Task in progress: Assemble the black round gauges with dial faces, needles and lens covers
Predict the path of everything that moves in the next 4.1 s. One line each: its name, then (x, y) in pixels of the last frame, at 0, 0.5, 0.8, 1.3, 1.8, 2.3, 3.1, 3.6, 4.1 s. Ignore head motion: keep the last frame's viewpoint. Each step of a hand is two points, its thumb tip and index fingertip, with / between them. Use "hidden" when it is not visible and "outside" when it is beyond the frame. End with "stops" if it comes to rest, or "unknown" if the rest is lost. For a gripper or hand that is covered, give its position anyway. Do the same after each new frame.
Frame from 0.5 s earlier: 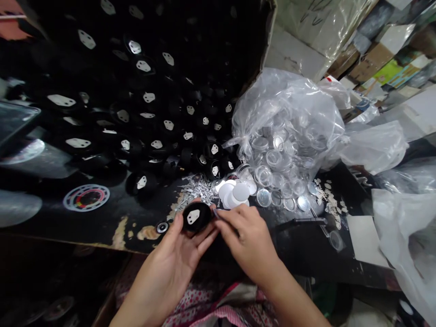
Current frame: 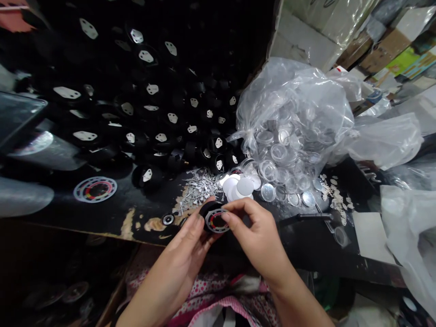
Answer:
black round gauge housing: (214, 217) (218, 220) (218, 221) (188, 218) (192, 211) (199, 202) (221, 208) (219, 214) hidden
round printed dial face: (218, 221) (220, 223) (220, 223) (188, 218) (192, 211) (199, 201) (222, 211) (220, 221) hidden
left hand: (203, 211)/(212, 203) (213, 217)/(219, 204) (215, 217)/(219, 205) (192, 214)/(195, 204) (188, 207)/(194, 199) (202, 198)/(205, 191) (223, 213)/(222, 201) (221, 221)/(221, 209) unknown
right hand: (227, 213)/(226, 216) (224, 214)/(232, 219) (224, 214)/(233, 218) (226, 201)/(225, 205) (223, 195)/(224, 196) (219, 209)/(220, 208) (230, 215)/(229, 222) (230, 221)/(232, 235) (275, 218)/(279, 232)

